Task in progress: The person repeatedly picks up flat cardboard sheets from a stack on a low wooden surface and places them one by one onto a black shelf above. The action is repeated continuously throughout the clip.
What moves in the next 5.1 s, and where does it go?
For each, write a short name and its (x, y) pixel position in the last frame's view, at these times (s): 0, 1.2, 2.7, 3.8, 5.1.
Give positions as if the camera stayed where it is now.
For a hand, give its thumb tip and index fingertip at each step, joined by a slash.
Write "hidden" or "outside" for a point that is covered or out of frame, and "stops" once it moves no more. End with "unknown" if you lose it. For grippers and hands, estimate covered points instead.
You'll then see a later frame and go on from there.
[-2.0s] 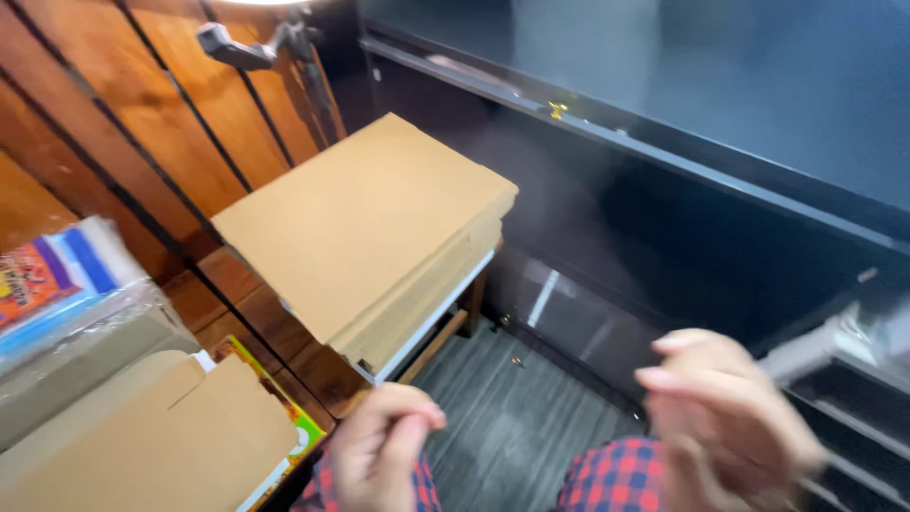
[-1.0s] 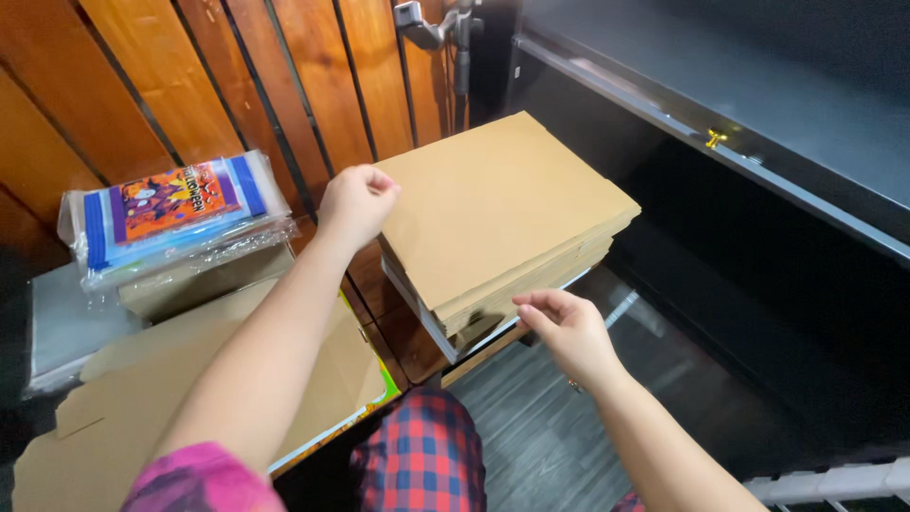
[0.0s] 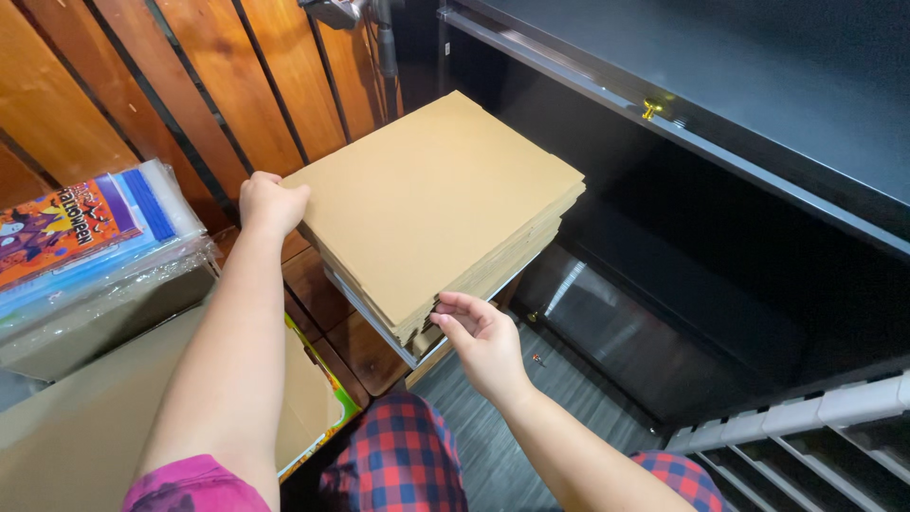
flat brown cardboard sheet: (429, 198) (446, 231) (602, 125) (838, 105) (840, 111)
left hand: (306, 194)/(281, 184) (338, 328)/(315, 294) (481, 259)/(438, 201) (713, 122)/(676, 98) (714, 121)/(658, 114)
right hand: (439, 321)/(442, 296) (570, 323)/(570, 295) (779, 304)/(779, 255) outside outside

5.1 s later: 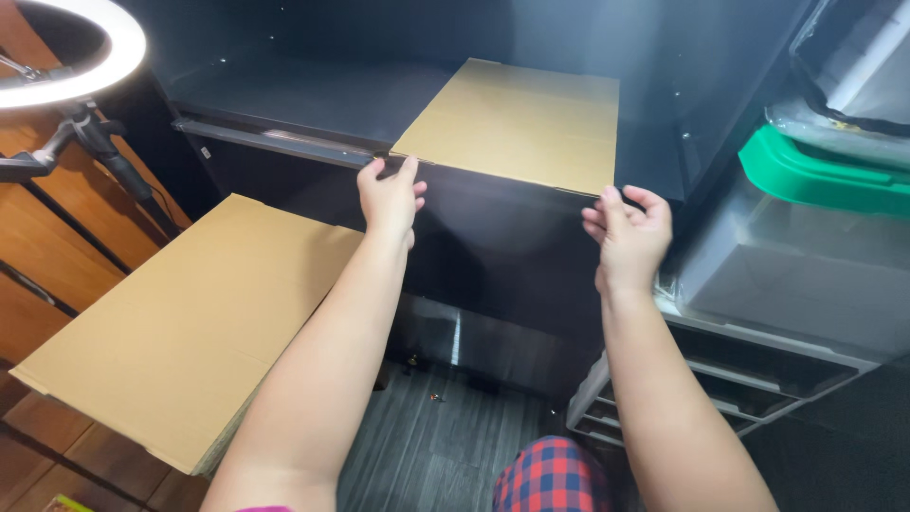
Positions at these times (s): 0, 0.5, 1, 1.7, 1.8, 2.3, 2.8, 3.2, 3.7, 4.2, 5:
flat brown cardboard sheet: (199, 320) (199, 320) (199, 320) (199, 320) (199, 320) (199, 320) (199, 320) (199, 320) (220, 307) (195, 318) (206, 313)
left hand: (412, 159)/(380, 163) (257, 348)/(245, 338) (176, 416)/(162, 403) (254, 438)/(227, 387) (252, 438)/(227, 386) (256, 441)/(227, 386) (256, 447)/(225, 388) (114, 357)/(100, 337) (33, 352)/(16, 353) (34, 365)/(11, 366) (96, 432)/(49, 435)
right hand: (608, 187)/(627, 188) (538, 260)/(540, 257) (333, 359)/(331, 349) (253, 425)/(232, 381) (249, 423)/(230, 380) (260, 434)/(231, 381) (258, 436)/(231, 381) (245, 430)/(238, 387) (251, 442)/(242, 391) (256, 434)/(248, 389) (326, 361)/(336, 322)

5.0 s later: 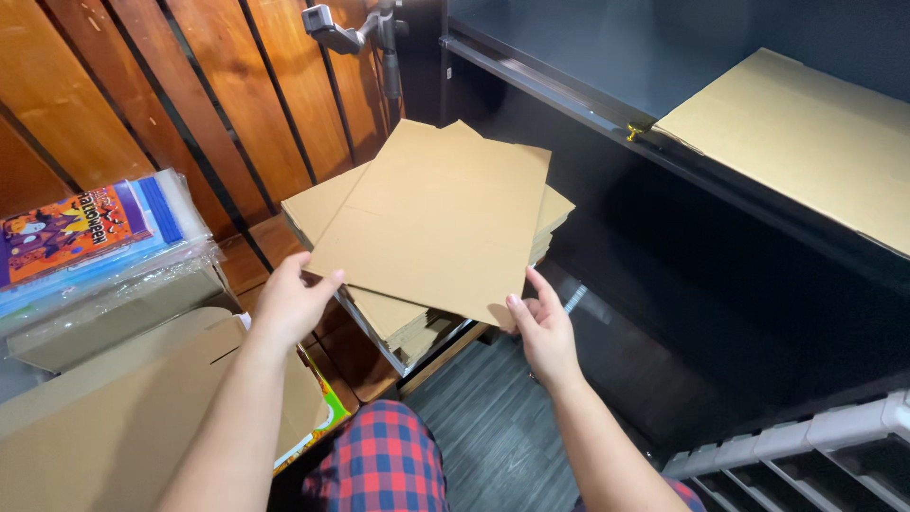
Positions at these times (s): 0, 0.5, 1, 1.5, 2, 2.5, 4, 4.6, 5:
flat brown cardboard sheet: (439, 215) (452, 220) (445, 225) (444, 226) (436, 226) (490, 169) (801, 150) (809, 138) (811, 136)
left hand: (342, 272)/(307, 260) (372, 314)/(334, 297) (351, 313)/(335, 290) (352, 314)/(337, 287) (344, 317)/(327, 292) (377, 284)/(345, 246) (646, 150)/(643, 121) (667, 145)/(672, 131) (672, 139)/(681, 129)
right hand: (513, 299)/(529, 268) (540, 298)/(554, 260) (553, 295)/(554, 273) (549, 297)/(546, 276) (548, 296)/(546, 274) (640, 259)/(636, 230) (895, 277)/outside (896, 261)/outside (909, 253)/outside

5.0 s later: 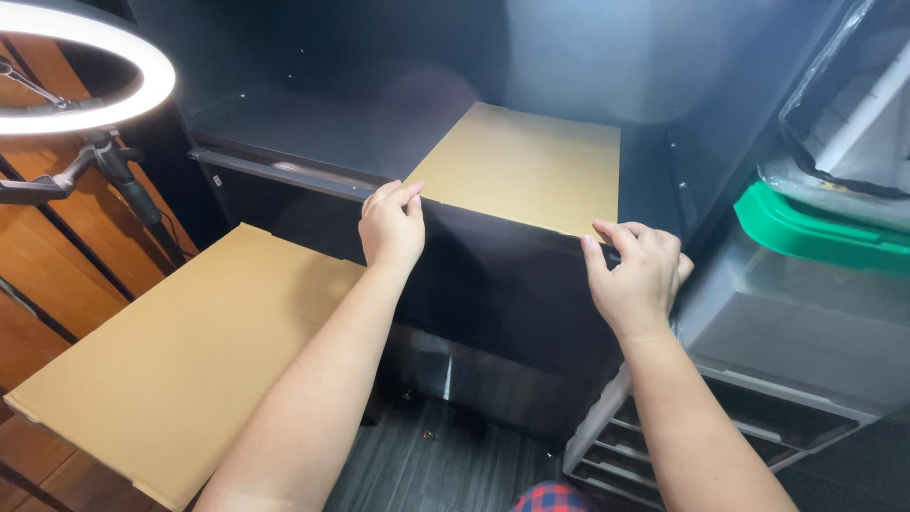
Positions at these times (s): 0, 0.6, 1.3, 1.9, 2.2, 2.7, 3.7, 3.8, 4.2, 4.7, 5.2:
flat brown cardboard sheet: (196, 353) (196, 353) (196, 353) (196, 353) (196, 353) (196, 353) (196, 353) (196, 353) (225, 343) (213, 350) (211, 346)
left hand: (414, 198)/(419, 187) (415, 193)/(421, 185) (405, 267)/(393, 232) (212, 417)/(204, 402) (228, 417)/(216, 397) (220, 421)/(213, 397) (154, 403)/(162, 391) (119, 389)/(123, 379) (45, 370)/(8, 379) (51, 381)/(33, 381) (48, 392)/(31, 391)
right hand: (589, 240)/(599, 228) (588, 233)/(597, 224) (590, 243)/(607, 224) (367, 368)/(361, 357) (290, 422)/(280, 410) (228, 448)/(225, 415) (231, 451)/(225, 420) (231, 450)/(224, 419) (253, 425)/(273, 369) (298, 391)/(310, 365) (296, 394)/(299, 374)

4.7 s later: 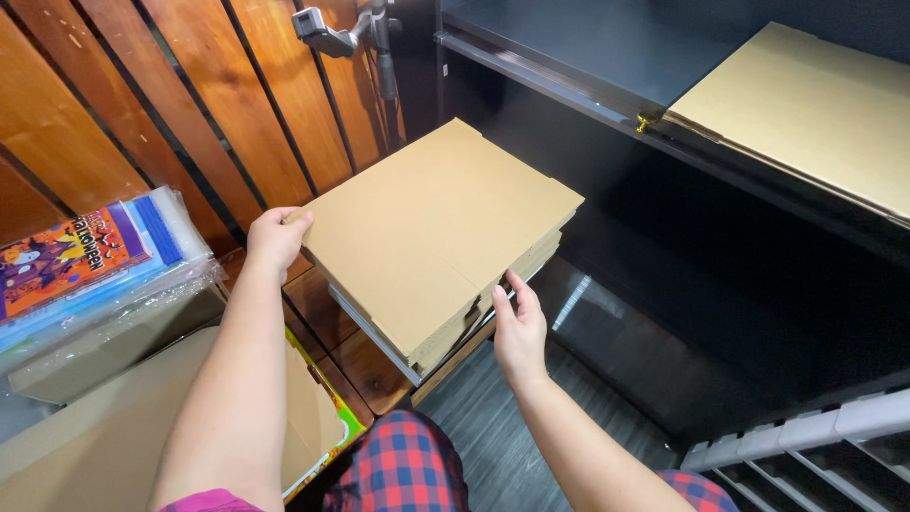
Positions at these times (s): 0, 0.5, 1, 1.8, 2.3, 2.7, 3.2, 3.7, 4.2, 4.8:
flat brown cardboard sheet: (437, 229) (440, 225) (440, 227) (440, 233) (445, 233) (447, 233) (447, 233) (441, 235) (487, 179) (780, 106)
left hand: (317, 216)/(303, 212) (317, 223)/(303, 219) (316, 232)/(295, 221) (335, 284)/(296, 279) (359, 326)/(320, 316) (343, 329)/(324, 317) (347, 319)/(322, 295) (348, 322)/(324, 290) (358, 323)/(332, 280) (614, 164)/(574, 127)
right hand: (498, 290)/(510, 270) (500, 292)/(503, 275) (491, 304)/(501, 282) (516, 304)/(534, 274) (545, 284)/(550, 268) (560, 280)/(560, 266) (556, 311)/(564, 281) (550, 309)/(548, 281) (653, 289)/(651, 240) outside

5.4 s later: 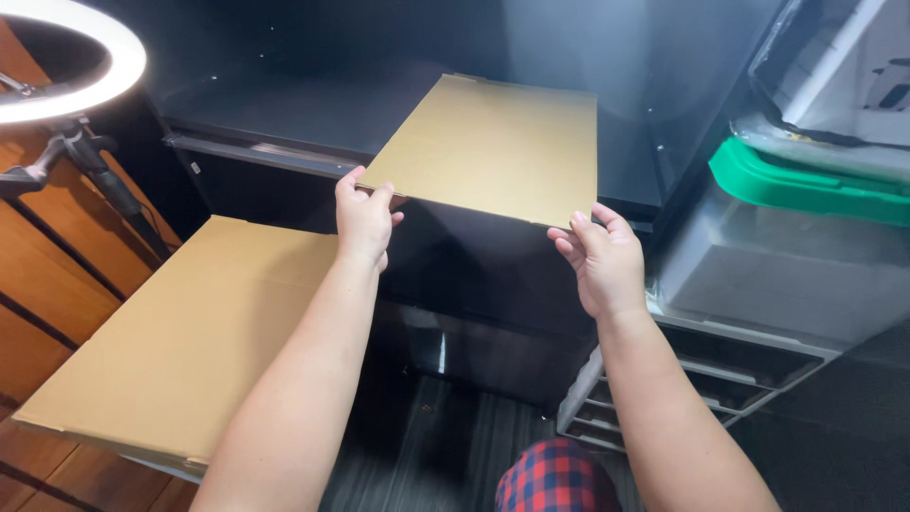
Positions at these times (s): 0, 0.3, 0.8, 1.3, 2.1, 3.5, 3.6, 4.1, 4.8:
flat brown cardboard sheet: (496, 145) (497, 147) (499, 146) (508, 132) (512, 132) (500, 144) stops
left hand: (388, 188)/(358, 173) (370, 183)/(342, 171) (364, 181)/(361, 158) (383, 166)/(387, 154) (393, 162)/(396, 153) (205, 395)/(198, 375) stops
right hand: (578, 217)/(588, 205) (586, 220)/(615, 193) (558, 228)/(575, 202) (567, 203)/(577, 188) (570, 196)/(579, 186) (261, 447)/(251, 411) (245, 464)/(233, 421) (239, 480)/(230, 424) (238, 480)/(228, 423)

